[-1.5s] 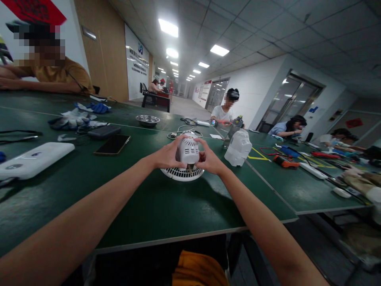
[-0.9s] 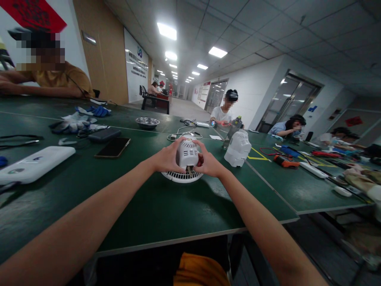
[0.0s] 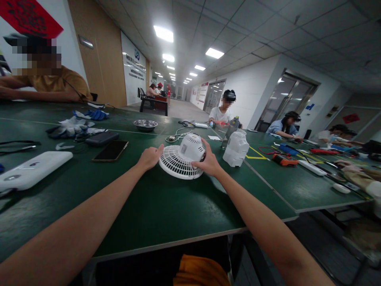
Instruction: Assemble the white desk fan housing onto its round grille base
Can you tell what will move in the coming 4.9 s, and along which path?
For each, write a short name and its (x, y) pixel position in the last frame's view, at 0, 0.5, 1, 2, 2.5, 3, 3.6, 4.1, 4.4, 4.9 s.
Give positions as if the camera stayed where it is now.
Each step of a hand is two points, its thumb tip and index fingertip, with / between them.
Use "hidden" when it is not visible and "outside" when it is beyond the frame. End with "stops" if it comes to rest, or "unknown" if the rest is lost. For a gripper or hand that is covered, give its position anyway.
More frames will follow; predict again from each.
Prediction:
round white fan grille with motor: (180, 164) (181, 151) (183, 155) (175, 152) stops
white vented fan housing: (192, 149) (192, 153) (211, 146) (215, 155) (215, 155) (215, 155) (224, 155) (226, 157) (227, 159) (230, 159)
stack of white fan housings: (236, 149) (236, 149) (236, 149) (235, 146) (235, 146) (232, 135) (234, 140) (236, 142) (236, 143) (238, 143)
left hand: (164, 144)/(161, 157) (168, 144)/(167, 145) (171, 146)/(168, 147) (164, 149)/(161, 151) stops
right hand: (193, 163)/(202, 139) (200, 149)/(190, 155) (208, 153)/(215, 142) (229, 155)/(241, 151) (228, 155)/(239, 154) (222, 145)/(234, 144) (228, 148)/(239, 146) unknown

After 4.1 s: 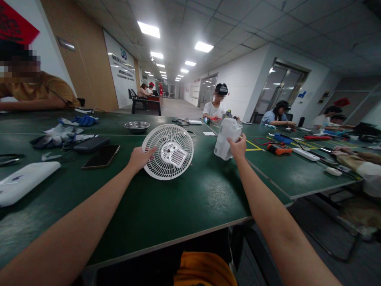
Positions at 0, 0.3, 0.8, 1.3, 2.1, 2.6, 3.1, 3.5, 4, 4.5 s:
round white fan grille with motor: (168, 152) (168, 152) (168, 152) (168, 152) (168, 152) (167, 152) (168, 149) (171, 151) (167, 166) (168, 166)
white vented fan housing: hidden hidden hidden (232, 125) (200, 147) stops
stack of white fan housings: (228, 135) (229, 136) (230, 137) (228, 144) stops
left hand: (156, 149)/(154, 151) (156, 149)/(154, 151) (156, 149)/(154, 151) (157, 149)/(154, 151) (158, 148)/(155, 151) (158, 148)/(154, 151) (154, 143)/(155, 150) (141, 137)/(154, 149) (159, 150)/(159, 153) (158, 150)/(157, 148)

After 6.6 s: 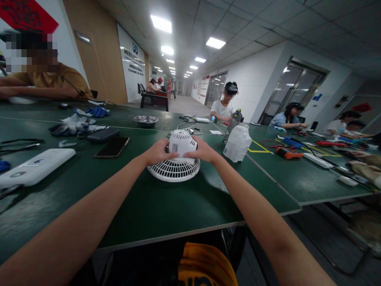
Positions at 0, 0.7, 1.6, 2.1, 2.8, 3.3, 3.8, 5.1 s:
round white fan grille with motor: (174, 168) (174, 168) (174, 168) (174, 168) (174, 168) (174, 168) (174, 152) (177, 155)
white vented fan housing: (182, 145) (182, 147) (182, 146) (183, 146) (183, 146) (187, 142) (192, 138) (193, 139)
left hand: (179, 155)/(175, 149) (177, 159)/(176, 147) (181, 160)/(180, 132) (181, 160)/(180, 133) (182, 161)/(180, 132) (170, 140)/(167, 135) unknown
right hand: (185, 155)/(187, 138) (185, 157)/(190, 136) (192, 159)/(189, 135) (192, 160)/(188, 137) (188, 159)/(190, 134) (193, 153)/(194, 131) (193, 149)/(201, 131) (194, 147)/(200, 134)

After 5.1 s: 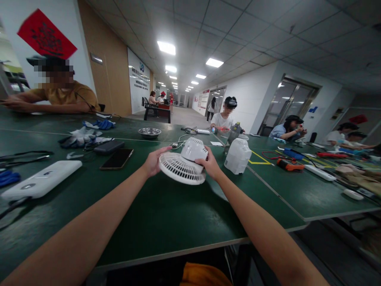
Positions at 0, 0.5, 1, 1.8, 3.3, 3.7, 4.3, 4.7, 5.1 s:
round white fan grille with motor: (182, 168) (178, 173) (177, 176) (176, 180) (175, 182) (176, 182) (176, 181) (180, 180) (180, 180)
white vented fan housing: (195, 152) (189, 153) (187, 153) (186, 157) (187, 160) stops
left hand: (166, 149)/(171, 148) (168, 158)/(168, 153) (171, 156)/(170, 154) (174, 153)/(179, 156) (182, 168)/(182, 159) (182, 170)/(181, 161) (182, 169)/(179, 160) (178, 170)/(181, 143) (180, 173)/(184, 144)
right hand: (196, 159)/(202, 146) (191, 165)/(197, 148) (189, 164)/(199, 150) (190, 169)/(193, 144) (191, 169)/(193, 147) (190, 170)/(193, 145) (187, 170)/(193, 144) (190, 170)/(190, 148) (192, 173)/(190, 149)

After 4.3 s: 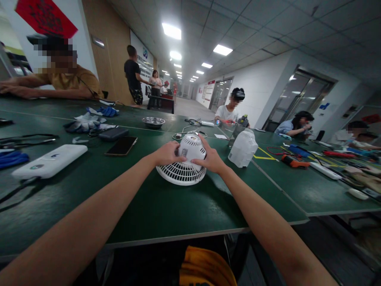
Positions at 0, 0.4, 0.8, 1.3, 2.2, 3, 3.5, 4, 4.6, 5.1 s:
round white fan grille with motor: (181, 170) (186, 170) (186, 170) (186, 170) (186, 170) (186, 160) (188, 146) (189, 152) (185, 153) (184, 154)
white vented fan housing: (192, 150) (190, 148) (191, 150) (192, 150) (193, 148) (196, 145) hidden hidden (219, 154) (219, 154)
left hand: (186, 159)/(184, 150) (183, 159)/(186, 133) (185, 163)/(190, 134) (187, 162)/(191, 137) (192, 164)/(191, 134) (172, 140)/(171, 145) (173, 136)/(173, 140) (177, 141)/(175, 144) (176, 146)/(173, 148) (176, 146)/(173, 149)

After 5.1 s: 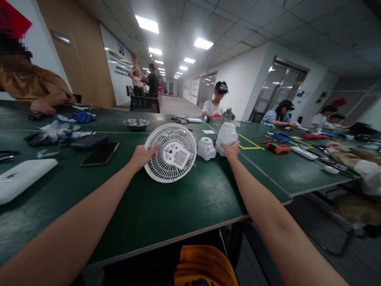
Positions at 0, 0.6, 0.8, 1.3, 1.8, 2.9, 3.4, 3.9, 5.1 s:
round white fan grille with motor: (170, 153) (170, 153) (171, 153) (171, 153) (171, 153) (171, 152) (169, 150) (165, 159) (168, 165)
white vented fan housing: (206, 149) (206, 149) (206, 151) (220, 151) hidden hidden hidden hidden hidden
white vented fan housing: hidden hidden hidden hidden (234, 121) (190, 144) (187, 142) (187, 142) (192, 141)
stack of white fan housings: (227, 138) (210, 132) (213, 132) (228, 134) (225, 141) stops
left hand: (160, 147)/(158, 149) (160, 147)/(158, 150) (160, 147)/(158, 150) (160, 146)/(158, 149) (160, 146)/(158, 149) (160, 146)/(157, 150) (148, 136)/(154, 149) (144, 135)/(156, 146) (155, 146)/(153, 154)
right hand: (222, 143)/(234, 140) (207, 137)/(220, 132) (210, 137)/(223, 132) (226, 137)/(240, 132) (229, 132)/(244, 126) (190, 144)/(188, 150) (183, 146)/(176, 151) (181, 155)/(183, 147) (202, 138)/(198, 140)

